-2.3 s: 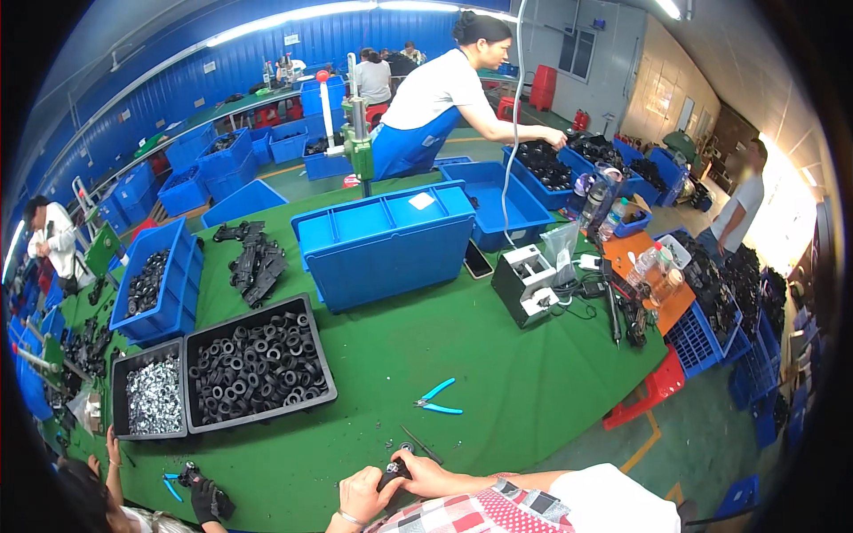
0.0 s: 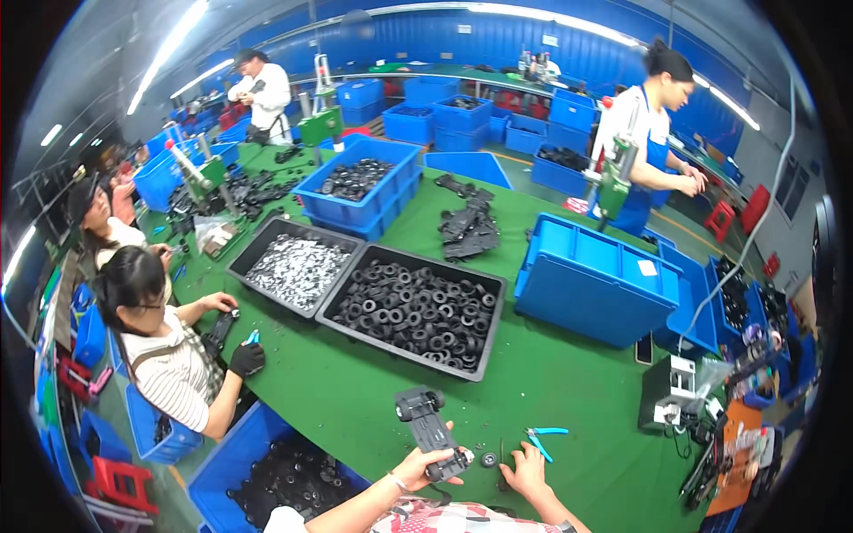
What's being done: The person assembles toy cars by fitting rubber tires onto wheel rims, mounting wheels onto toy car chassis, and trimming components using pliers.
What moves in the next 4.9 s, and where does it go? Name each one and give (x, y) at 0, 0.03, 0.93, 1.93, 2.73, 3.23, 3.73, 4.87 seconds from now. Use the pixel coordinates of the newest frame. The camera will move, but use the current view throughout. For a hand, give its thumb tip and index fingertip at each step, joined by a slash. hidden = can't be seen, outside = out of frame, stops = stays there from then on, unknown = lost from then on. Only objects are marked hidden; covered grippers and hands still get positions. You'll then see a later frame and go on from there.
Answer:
black toy car chassis: (431, 433) (430, 434) (430, 434) (416, 429) outside outside hidden outside
blue-handled cutting pliers: (541, 438) (541, 438) (548, 433) (559, 436) (551, 439) (542, 449) (541, 453) hidden
thin dark metal file: (501, 462) (501, 462) (501, 462) (504, 452) (515, 450) stops
left hand: (448, 453)/(446, 427) (448, 454)/(446, 427) (444, 472)/(459, 445) (431, 462)/(439, 434) outside/(476, 526) unknown
right hand: (502, 468)/(516, 452) (503, 467)/(516, 453) (544, 444)/(564, 427) (505, 470)/(511, 462) (547, 458)/(562, 437) (539, 467)/(556, 444) (537, 471)/(555, 448) unknown

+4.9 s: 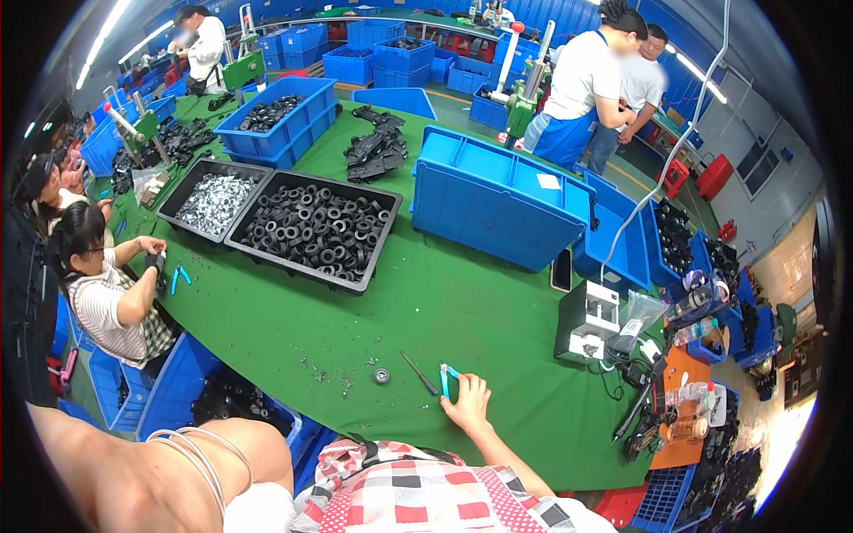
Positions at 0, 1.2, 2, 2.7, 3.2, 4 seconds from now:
black toy car chassis: (27, 313) (27, 299) (307, 316) (335, 321) (348, 329) (335, 360)
blue-handled cutting pliers: hidden (448, 376) (415, 381) (396, 380) (401, 377) (398, 415)

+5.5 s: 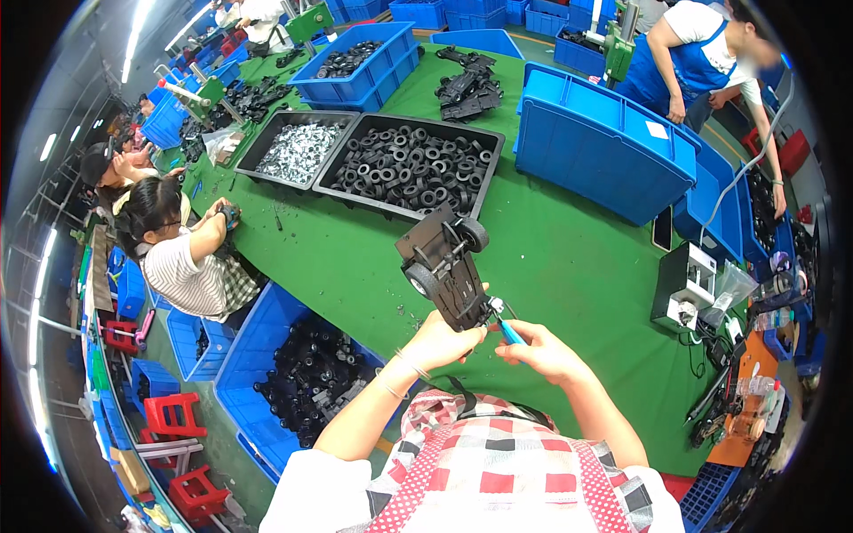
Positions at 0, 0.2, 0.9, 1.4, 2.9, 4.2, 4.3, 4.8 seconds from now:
black toy car chassis: (446, 269) (446, 270) (443, 288) (426, 280) (469, 277) (424, 257) (424, 253) (440, 259)
left hand: (480, 331)/(482, 285) (480, 334)/(484, 288) (483, 340)/(482, 294) (481, 331)/(468, 286) (486, 336)/(495, 292) (483, 316)/(476, 273) (482, 314)/(478, 270) (487, 323)/(485, 279)
right hand: (498, 351)/(491, 331) (497, 355)/(490, 331) (501, 357)/(500, 330) (487, 358)/(487, 333) (518, 354)/(505, 330) (501, 337)/(503, 317) (500, 332)/(501, 314) (501, 335)/(493, 325)

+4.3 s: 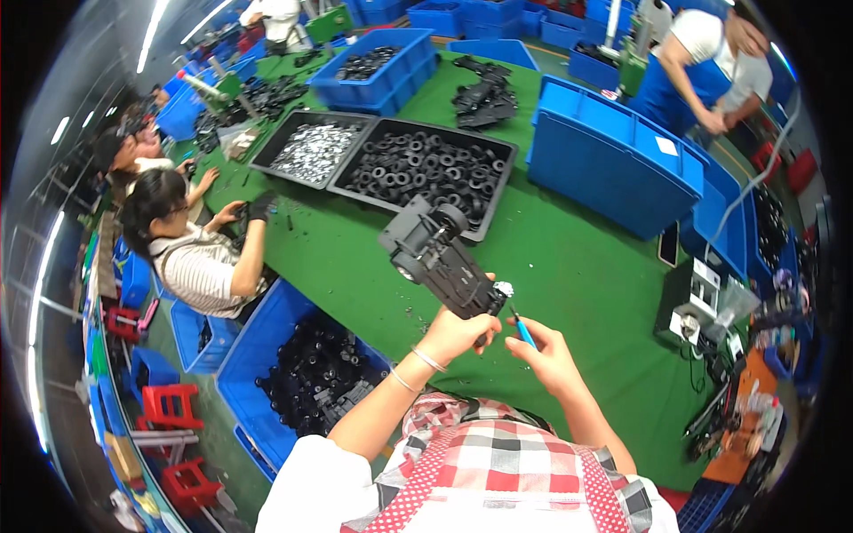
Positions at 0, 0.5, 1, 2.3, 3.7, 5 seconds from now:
black toy car chassis: (440, 260) (455, 267) (461, 266) (465, 276) (489, 290) (585, 352)
blue-handled cutting pliers: (524, 332) (520, 336) (527, 344) (527, 338) (557, 327) (544, 367)
left hand: (493, 322)/(491, 280) (497, 331)/(497, 289) (497, 332)/(503, 289) (504, 335)/(509, 292) (520, 358)/(530, 326) (576, 411)/(584, 377)
right hand: (509, 341)/(510, 323) (510, 344)/(502, 334) (517, 348)/(505, 337) (523, 354)/(513, 330) (533, 331)/(540, 312) (717, 420)/(721, 424)

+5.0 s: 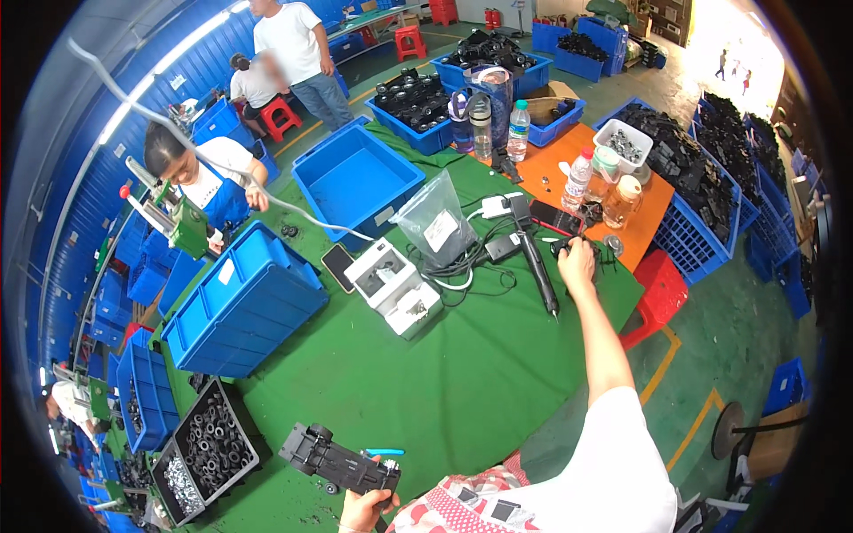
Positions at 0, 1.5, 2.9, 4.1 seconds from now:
black toy car chassis: (340, 464) (356, 435) (292, 514) (250, 508)
blue-handled cutting pliers: (382, 453) (382, 453) (382, 453) (300, 500)
left hand: (386, 495)/(375, 462) (408, 458)/(391, 436) (331, 524)/(317, 496) (286, 517)/(271, 493)
right hand: (563, 252)/(571, 246) (472, 346)/(480, 350) (429, 396)/(441, 400) (308, 514)/(303, 495)

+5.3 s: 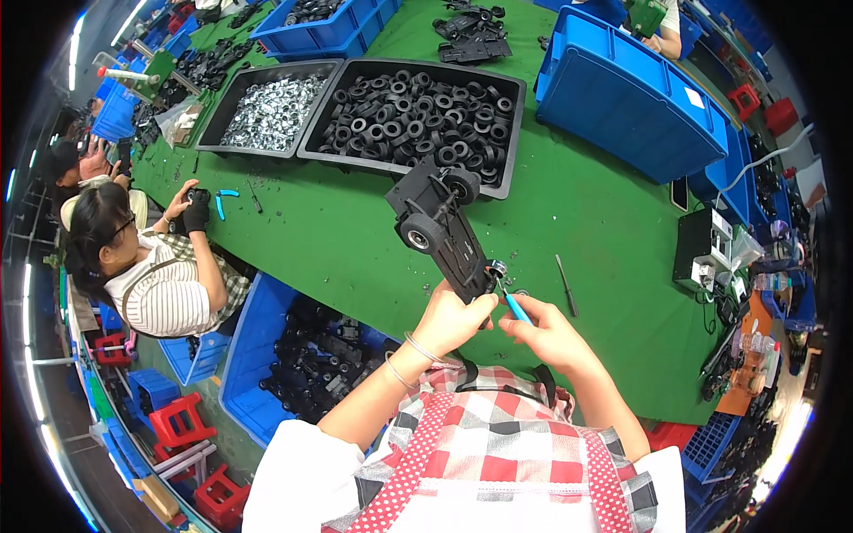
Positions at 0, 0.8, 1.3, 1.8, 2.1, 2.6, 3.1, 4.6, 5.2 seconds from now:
black toy car chassis: (443, 229) (442, 232) (443, 241) (425, 243) (430, 236) (467, 243) (418, 237) (434, 234) (428, 239)
blue-handled cutting pliers: (514, 306) (506, 302) (505, 303) (505, 304) (505, 306) (507, 299) (501, 305) (493, 295) (499, 297)
left hand: (490, 298)/(490, 291) (483, 286)/(484, 288) (485, 296)/(483, 292) (477, 284)/(478, 272) (472, 281)/(473, 285) (483, 288)/(479, 287) (464, 278)/(468, 286) (472, 259)/(475, 280) (467, 263)/(481, 259)
right hand: (503, 324)/(503, 304) (499, 316)/(489, 305) (494, 313)/(488, 307) (500, 319)/(492, 309) (498, 317)/(502, 291) (497, 309)/(493, 313) (502, 316)/(507, 287) (489, 304)/(488, 305) (494, 303)/(485, 308)

